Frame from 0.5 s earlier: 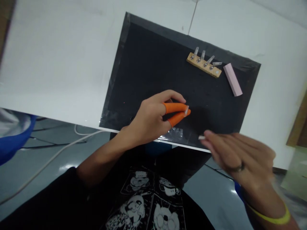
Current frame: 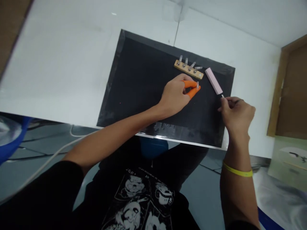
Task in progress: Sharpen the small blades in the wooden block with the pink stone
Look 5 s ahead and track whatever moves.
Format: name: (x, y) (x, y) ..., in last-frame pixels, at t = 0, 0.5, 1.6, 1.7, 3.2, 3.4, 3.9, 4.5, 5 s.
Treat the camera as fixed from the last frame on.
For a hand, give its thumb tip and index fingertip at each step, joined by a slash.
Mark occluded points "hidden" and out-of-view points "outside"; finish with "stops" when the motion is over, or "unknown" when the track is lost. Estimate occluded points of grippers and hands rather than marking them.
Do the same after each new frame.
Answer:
small clear blade on metal stem: (198, 85) (220, 83) (215, 78) (216, 78) (215, 81) stops
small white blade: (223, 97) (230, 74) (240, 68) (239, 68) hidden hidden (221, 75) (221, 75) (222, 77)
left hand: (195, 89)/(196, 89) (212, 87)/(216, 86) (211, 83)/(214, 81) (211, 83)/(214, 80) (211, 84)/(214, 82) stops
right hand: (222, 99)/(221, 101) (229, 78)/(229, 81) (241, 71)/(239, 71) (240, 70)/(238, 71) (224, 77)/(226, 72) (223, 78)/(229, 71) (222, 76)/(231, 68) (223, 78)/(220, 72) (224, 79)/(220, 76)

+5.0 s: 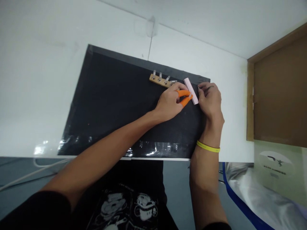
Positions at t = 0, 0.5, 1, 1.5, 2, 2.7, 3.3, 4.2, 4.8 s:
right hand: (201, 90)/(198, 88) (201, 92)/(200, 90) (202, 91)/(200, 91) (202, 90)/(199, 88) (200, 90)/(199, 92) (200, 97)/(200, 87) (200, 98)/(198, 91) (196, 93)/(194, 88) (195, 94)/(199, 79)

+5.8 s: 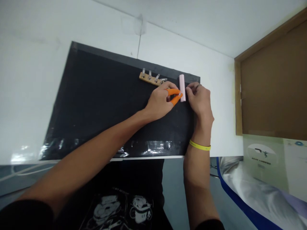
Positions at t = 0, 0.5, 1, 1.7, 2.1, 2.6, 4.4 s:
right hand: (188, 89)/(185, 91) (186, 96)/(187, 90) (187, 96)/(185, 91) (185, 85)/(182, 84) (183, 87)/(189, 75) (183, 86)/(189, 76) (180, 87)/(179, 75)

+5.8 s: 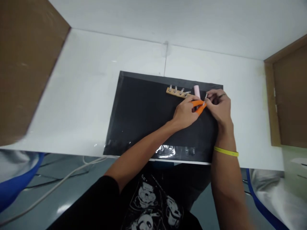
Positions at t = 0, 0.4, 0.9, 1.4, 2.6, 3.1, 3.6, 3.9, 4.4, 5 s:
pink sharpening stone: (197, 93) (197, 93) (197, 93) (197, 93) (216, 95) (208, 135) (207, 157) (211, 164) (212, 193) (224, 202)
small clear blade on metal stem: (204, 103) (204, 104) (202, 103) (201, 103) (194, 98) (170, 133) (164, 161) (164, 162) (158, 159) (159, 158)
small white blade: (206, 96) (217, 95) (215, 100) (213, 105) stops
left hand: (202, 108)/(203, 106) (203, 107)/(203, 107) (201, 106)/(201, 106) (200, 106)/(202, 105) (194, 100)/(194, 99) (170, 133)/(168, 130) (167, 160)/(167, 157) (170, 162)/(169, 149) (162, 159)/(163, 150) (163, 159)/(165, 153)
right hand: (206, 101)/(206, 95) (214, 100)/(216, 94) (225, 96)/(223, 95) (223, 93)/(219, 92) (211, 98)/(214, 91) (201, 133)/(204, 120) (196, 154)/(200, 148) (202, 160)/(203, 148) (206, 186)/(208, 172) (225, 194)/(209, 174)

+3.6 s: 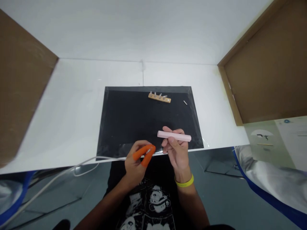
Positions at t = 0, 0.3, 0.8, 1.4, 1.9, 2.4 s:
pink sharpening stone: (174, 136) (176, 139) (174, 155) (179, 156) (170, 156) (166, 153)
left hand: (151, 149)/(151, 147) (152, 149)/(150, 139) (146, 149)/(147, 142) (147, 148)/(148, 144) (150, 149)/(151, 146) (152, 149)/(152, 145)
right hand: (169, 137)/(173, 134) (173, 140)/(174, 132) (176, 156)/(175, 145) (186, 156)/(176, 147) (160, 162)/(169, 145) (159, 163)/(168, 140)

